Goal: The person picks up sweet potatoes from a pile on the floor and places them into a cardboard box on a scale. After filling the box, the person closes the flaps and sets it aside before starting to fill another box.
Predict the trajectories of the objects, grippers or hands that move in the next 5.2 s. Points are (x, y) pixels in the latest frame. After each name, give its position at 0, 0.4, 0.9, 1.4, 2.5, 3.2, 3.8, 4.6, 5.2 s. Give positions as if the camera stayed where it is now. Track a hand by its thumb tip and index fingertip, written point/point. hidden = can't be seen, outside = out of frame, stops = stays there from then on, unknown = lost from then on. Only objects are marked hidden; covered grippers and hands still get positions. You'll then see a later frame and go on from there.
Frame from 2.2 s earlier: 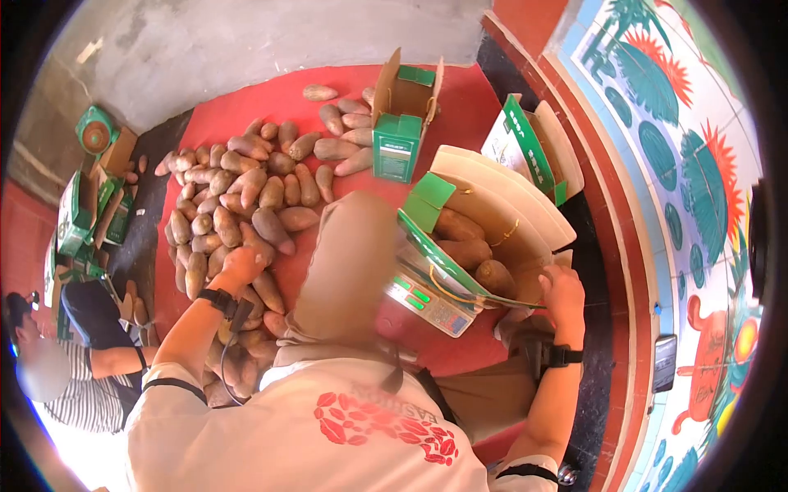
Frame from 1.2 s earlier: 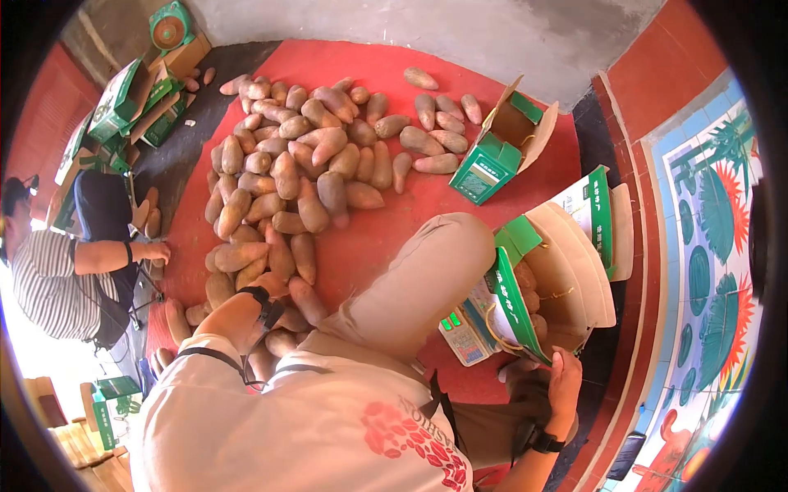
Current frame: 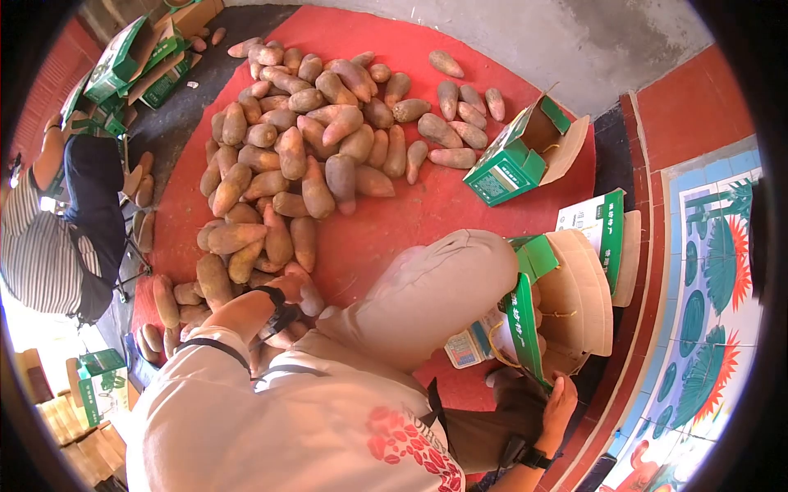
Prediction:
left hand: (299, 302)/(302, 284) (307, 312)/(304, 289) (308, 306)/(309, 293) (332, 324)/(351, 311) (331, 326)/(339, 323) (309, 307)/(315, 281) (255, 232)/(261, 212) (283, 227)/(275, 193) (281, 244)/(277, 198)
right hand: (563, 378)/(557, 376) (566, 379)/(556, 376) (566, 377)/(556, 376) (567, 379)/(555, 379) (567, 376)/(553, 378) (568, 374)/(554, 376) (567, 373)/(557, 374) (563, 385)/(568, 379) (568, 391)/(571, 384)

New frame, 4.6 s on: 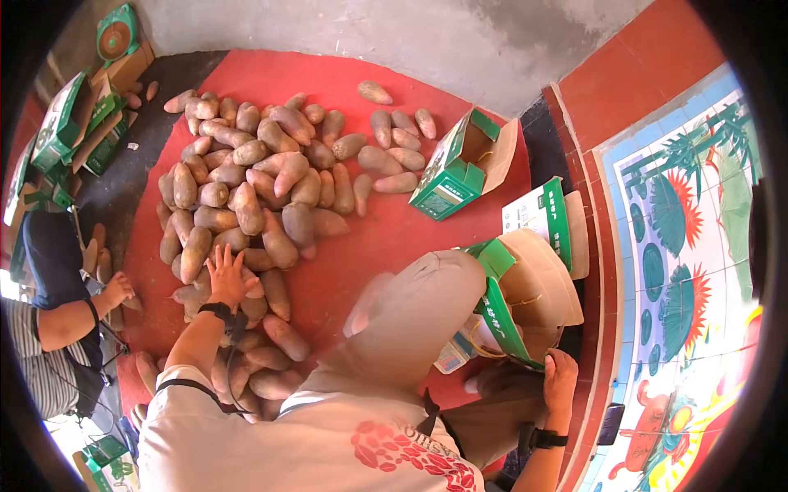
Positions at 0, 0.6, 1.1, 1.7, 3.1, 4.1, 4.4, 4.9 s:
left hand: (255, 283)/(240, 252) (257, 300)/(243, 256) (257, 300)/(243, 255) (254, 288)/(249, 249) (434, 263)/(448, 237) (457, 277)/(472, 250) (507, 279)/(523, 255) (537, 306)/(549, 295)
right hand: (549, 358)/(551, 352) (555, 361)/(556, 355) (562, 363)/(561, 357) (566, 391)/(565, 387) (565, 388)/(564, 384) (533, 355)/(534, 346) (530, 354)/(528, 347) (551, 356)/(553, 356)

